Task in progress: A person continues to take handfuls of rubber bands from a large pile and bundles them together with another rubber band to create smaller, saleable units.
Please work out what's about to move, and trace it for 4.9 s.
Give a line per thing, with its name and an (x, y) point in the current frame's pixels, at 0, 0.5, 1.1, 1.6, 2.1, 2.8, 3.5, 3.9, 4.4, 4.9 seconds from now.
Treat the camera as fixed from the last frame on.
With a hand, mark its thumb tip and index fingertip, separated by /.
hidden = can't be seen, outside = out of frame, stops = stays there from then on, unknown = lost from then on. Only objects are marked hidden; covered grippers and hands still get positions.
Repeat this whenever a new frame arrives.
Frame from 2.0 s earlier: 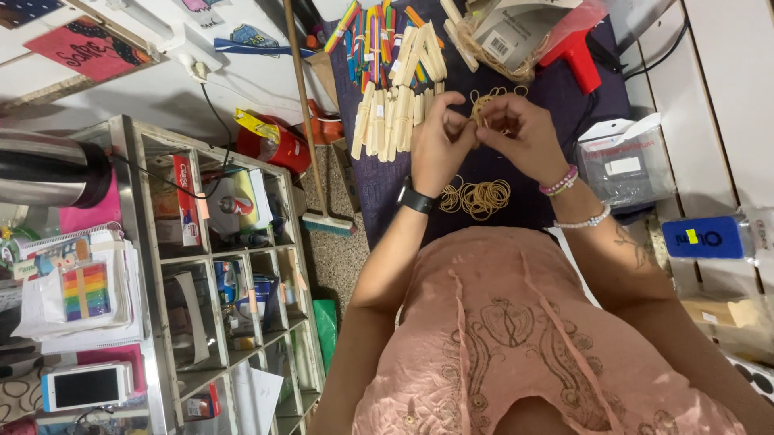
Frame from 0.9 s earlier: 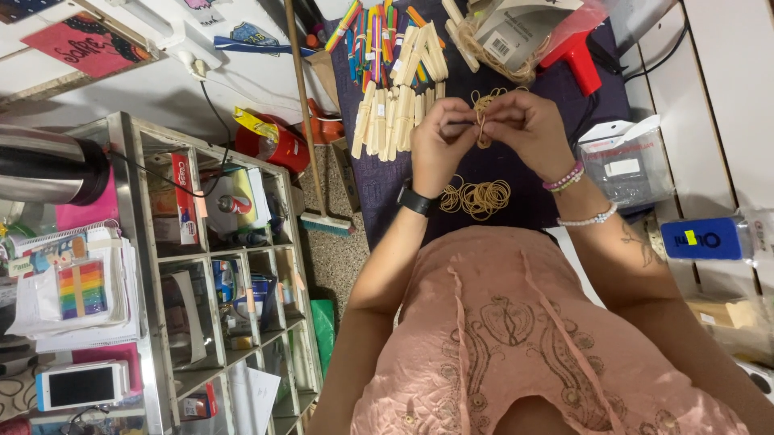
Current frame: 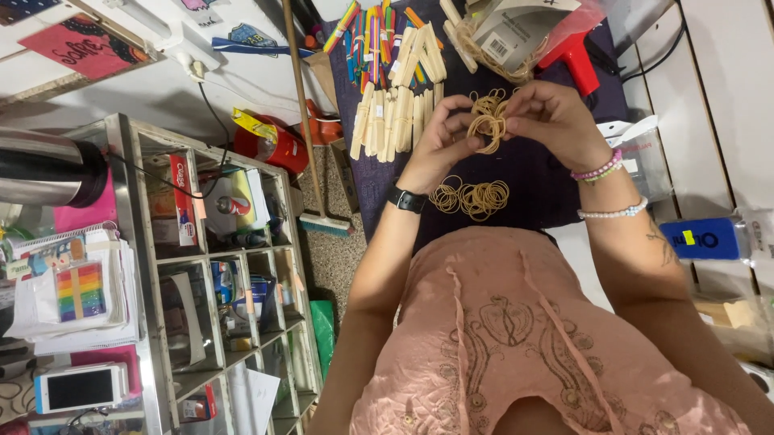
bundle of tan rubber bands: (486, 130) (485, 128) (461, 132) (486, 123) (495, 116) hidden hidden hidden hidden hidden
left hand: (480, 141)/(471, 101) (440, 122)/(439, 114) (448, 122)/(448, 113) (486, 122)/(484, 118) (480, 134)/(496, 120) (438, 155)/(445, 143) (441, 192)/(428, 186) (417, 192)/(419, 190) (404, 208)/(408, 198) (397, 195)/(398, 197)
right hand: (502, 125)/(503, 109) (531, 114)/(538, 109) (534, 113)/(543, 103) (527, 141)/(530, 135) (551, 152)/(552, 144) (525, 174)/(525, 168) (514, 180)/(516, 176) (486, 193)/(485, 188) (473, 199)/(473, 193) (462, 202)/(458, 194)

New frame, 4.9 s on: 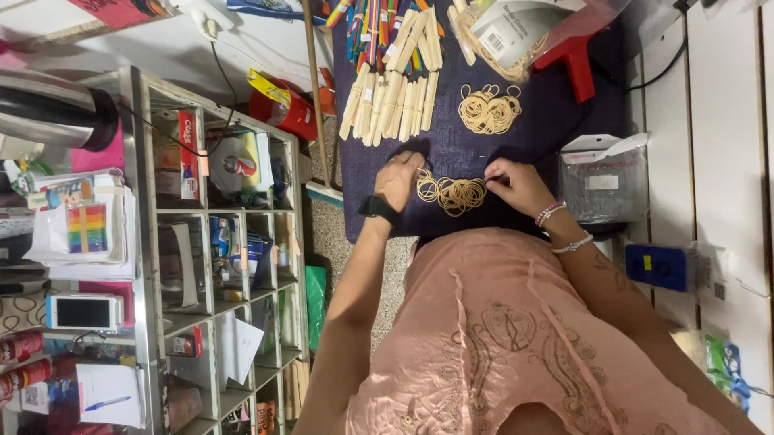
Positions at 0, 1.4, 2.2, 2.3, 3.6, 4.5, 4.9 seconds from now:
bunch of tan rubber bands: hidden (464, 147) (460, 153) (459, 157) (470, 134) (476, 131) (481, 125)
left hand: (421, 167)/(421, 169) (455, 150)/(460, 127) (417, 172)/(419, 159) (415, 183)/(416, 168) (465, 123)/(468, 110) (468, 131)/(464, 113) (445, 120)/(441, 102)
right hand: (486, 183)/(483, 174) (461, 151)/(458, 150) (464, 153)/(460, 156) (463, 153)/(460, 156) (468, 147)/(468, 147) (480, 130)/(481, 127) (486, 133)/(480, 122)

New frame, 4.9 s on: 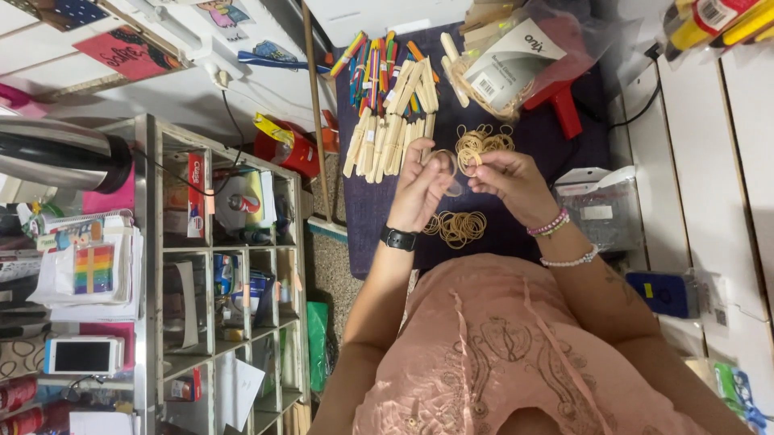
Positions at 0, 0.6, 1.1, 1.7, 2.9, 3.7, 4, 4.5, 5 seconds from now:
bunch of tan rubber bands: (470, 163) (486, 165) (488, 163) (467, 164) (458, 163) (446, 155) (459, 161) (419, 153) (427, 154)
left hand: (437, 160)/(433, 144) (427, 206)/(437, 185) (458, 161)/(456, 146) (480, 168)/(463, 150) (478, 167)/(462, 145) (455, 157)/(443, 141) (469, 160)/(463, 145) (432, 156)/(422, 141) (441, 157)/(432, 144)
right hand: (475, 171)/(470, 161) (487, 169)/(481, 162) (490, 168)/(488, 162) (479, 177)/(477, 170) (471, 179)/(475, 166) (492, 162)/(497, 152) (475, 170)/(479, 160) (476, 210)/(474, 202) (472, 222)/(474, 216)

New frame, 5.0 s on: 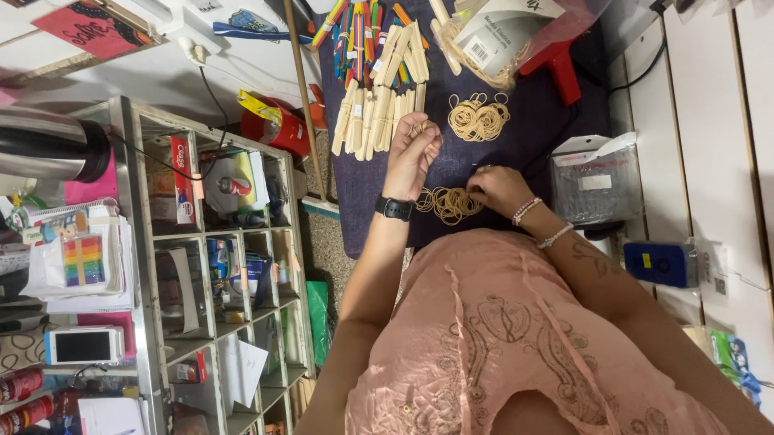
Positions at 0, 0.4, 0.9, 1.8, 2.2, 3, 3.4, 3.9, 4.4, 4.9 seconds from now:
bunch of tan rubber bands: (418, 128) (419, 131) (452, 144) (452, 147) (467, 142) (447, 143) (442, 151) stops
left hand: (433, 131)/(424, 117) (433, 132)/(425, 119) (473, 150)/(465, 124) (472, 155)/(451, 124) (487, 154)/(472, 116) (463, 152)/(449, 120) (462, 157)/(440, 127) (458, 153)/(440, 134) (455, 157)/(436, 131) (449, 158)/(428, 134)
right hand: (468, 197)/(470, 191) (477, 177)/(476, 177) (493, 129)/(491, 125) (468, 133)/(461, 123) (483, 136)/(483, 141) (467, 143)/(471, 146) (462, 151)/(463, 154) (464, 158)/(462, 156) (466, 148)/(459, 151) (474, 145)/(478, 145)

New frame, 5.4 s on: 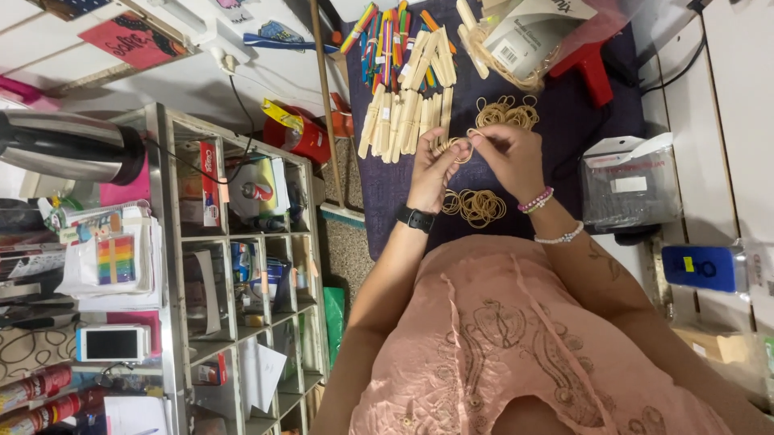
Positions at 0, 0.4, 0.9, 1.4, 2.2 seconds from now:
bunch of tan rubber bands: (451, 147) (441, 148) (422, 139) (422, 145) (416, 144)
loose tan rubber band loops: hidden hidden (441, 202) (441, 199) (441, 176)
left hand: (458, 147)/(443, 128) (460, 146)/(439, 127) (424, 140)/(413, 126) stops
right hand: (471, 135)/(469, 136) (470, 145)/(453, 138) (440, 192)/(440, 191) (441, 191)/(445, 191) (456, 187)/(453, 184)

